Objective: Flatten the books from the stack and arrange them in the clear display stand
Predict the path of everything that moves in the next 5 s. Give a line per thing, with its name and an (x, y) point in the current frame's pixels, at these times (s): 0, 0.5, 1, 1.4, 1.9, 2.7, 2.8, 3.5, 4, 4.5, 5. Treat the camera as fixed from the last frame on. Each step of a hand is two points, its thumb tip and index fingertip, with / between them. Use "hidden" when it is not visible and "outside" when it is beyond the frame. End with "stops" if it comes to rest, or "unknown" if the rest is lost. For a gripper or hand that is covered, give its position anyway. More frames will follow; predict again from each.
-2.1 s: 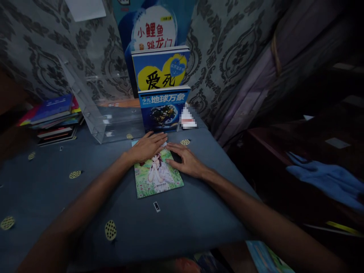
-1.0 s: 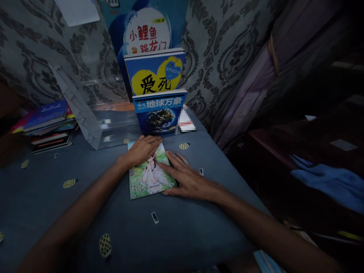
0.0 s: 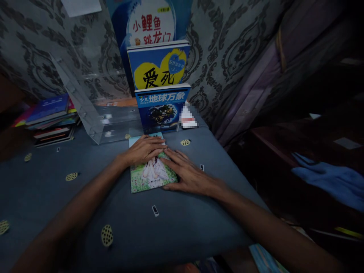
left hand: (163, 150)/(167, 147) (163, 155)/(168, 150) (164, 160)/(169, 154) (165, 163)/(171, 157) (165, 170)/(173, 161) (170, 179)/(176, 170) (170, 181)/(177, 172) (172, 192)/(179, 181) (173, 198)/(178, 186) (171, 200)/(173, 189) (161, 201)/(167, 190)
right hand: (163, 190)/(156, 158) (165, 189)/(158, 165) (169, 187)/(162, 169) (170, 186)/(163, 171) (171, 189)/(164, 175) (175, 183)/(171, 184) (176, 183)/(173, 186) (179, 178)/(177, 185) (177, 180)/(170, 182) (177, 183)/(173, 186) (176, 183)/(172, 187)

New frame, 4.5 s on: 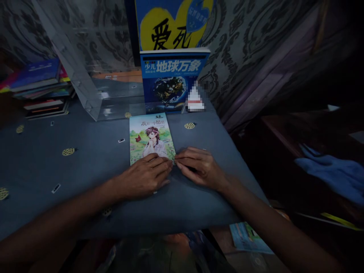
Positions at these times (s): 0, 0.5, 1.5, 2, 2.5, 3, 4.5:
left hand: (171, 180)/(173, 170) (161, 180)/(167, 170) (133, 180)/(138, 173) (133, 180)/(139, 172) (132, 180)/(139, 172) (133, 168)/(142, 159) (154, 130)/(156, 121)
right hand: (178, 164)/(173, 167) (178, 164)/(172, 167) (145, 190)/(133, 168) (135, 150)/(126, 139) (134, 133)/(129, 123) (152, 128)/(151, 118) (167, 138)/(158, 131)

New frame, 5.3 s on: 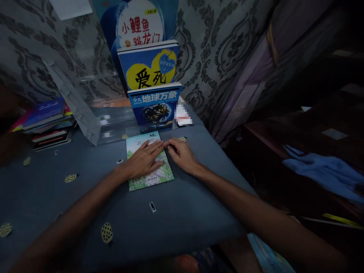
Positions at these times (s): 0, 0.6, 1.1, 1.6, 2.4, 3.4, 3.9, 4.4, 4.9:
left hand: (164, 163)/(167, 147) (170, 188)/(178, 168) (142, 152)/(139, 141) (125, 137)/(121, 136) (124, 141)/(122, 138) (127, 141)/(125, 142) (136, 146)/(138, 140) (141, 145)/(144, 139) (155, 143)/(158, 137)
right hand: (169, 147)/(162, 148) (166, 151)/(158, 149) (163, 153)/(156, 151) (163, 153)/(157, 149) (166, 151)/(160, 149) (165, 151)/(161, 152) stops

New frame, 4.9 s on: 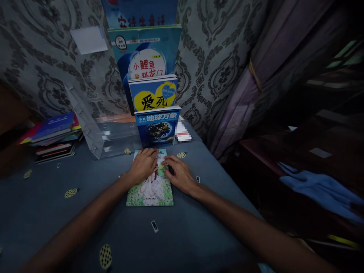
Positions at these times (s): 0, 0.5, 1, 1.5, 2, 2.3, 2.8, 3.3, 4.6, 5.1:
green book with girl on cover: (150, 177) (150, 177) (150, 180) (151, 187) (155, 195) (156, 192) (166, 152) (176, 164) (160, 124) (157, 114)
left hand: (156, 158)/(159, 152) (161, 158)/(164, 151) (159, 159)/(158, 153) (149, 156)/(141, 153) (150, 160)/(140, 165) (152, 157)/(143, 159) (147, 154)/(149, 152) (160, 180)/(161, 180) (147, 138)/(146, 135) (143, 128)/(143, 124)
right hand: (165, 169)/(159, 165) (166, 166)/(160, 163) (160, 171)/(161, 155) (157, 177)/(158, 158) (155, 179)/(156, 156) (158, 170)/(156, 157) (182, 142)/(178, 141) (190, 168)/(188, 170) (173, 130)/(171, 127) (170, 119)/(169, 117)

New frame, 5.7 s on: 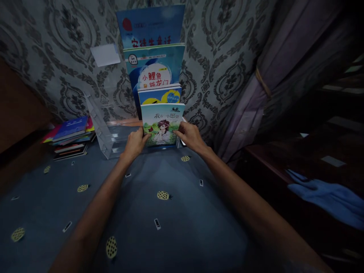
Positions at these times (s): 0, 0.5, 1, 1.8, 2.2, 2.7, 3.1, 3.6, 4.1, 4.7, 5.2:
green book with girl on cover: (162, 126) (162, 130) (163, 131) (162, 130) (162, 130) (162, 130) (162, 130) (162, 130) (162, 130) (162, 131) (163, 134)
left hand: (149, 135)/(146, 132) (149, 135)/(145, 135) (149, 136)/(146, 136) (148, 135)/(145, 136) (148, 135)/(145, 135) (148, 136)/(145, 132) (147, 137)/(142, 126) (146, 138)/(143, 129) (145, 138)/(143, 128) (148, 135)/(143, 124) (149, 137)/(144, 123)
right hand: (172, 129)/(178, 133) (173, 133)/(176, 125) (176, 132)/(175, 123) (177, 131)/(174, 122) (177, 130)/(175, 120) (180, 127)/(174, 119) (180, 127)/(173, 121) (179, 128)/(173, 125) (179, 127)/(173, 122) (179, 125)/(174, 123) (183, 127)/(180, 130)

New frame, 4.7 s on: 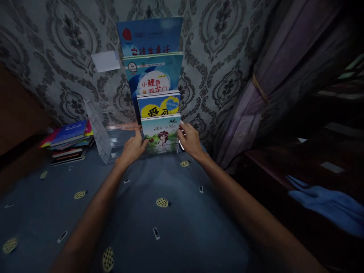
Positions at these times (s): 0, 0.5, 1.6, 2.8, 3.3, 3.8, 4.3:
thin blue booklet: (69, 133) (69, 133) (71, 130) (80, 169) (99, 189) (101, 192) (109, 202)
left hand: (147, 140)/(142, 129) (148, 142)/(143, 128) (88, 135)/(72, 126) (91, 176)/(95, 175) (98, 176)/(96, 172) (94, 179)/(95, 170) (101, 188)/(101, 177)
right hand: (178, 130)/(173, 129) (182, 133)/(179, 135) (143, 188)/(152, 191) (134, 192)/(137, 193) stops

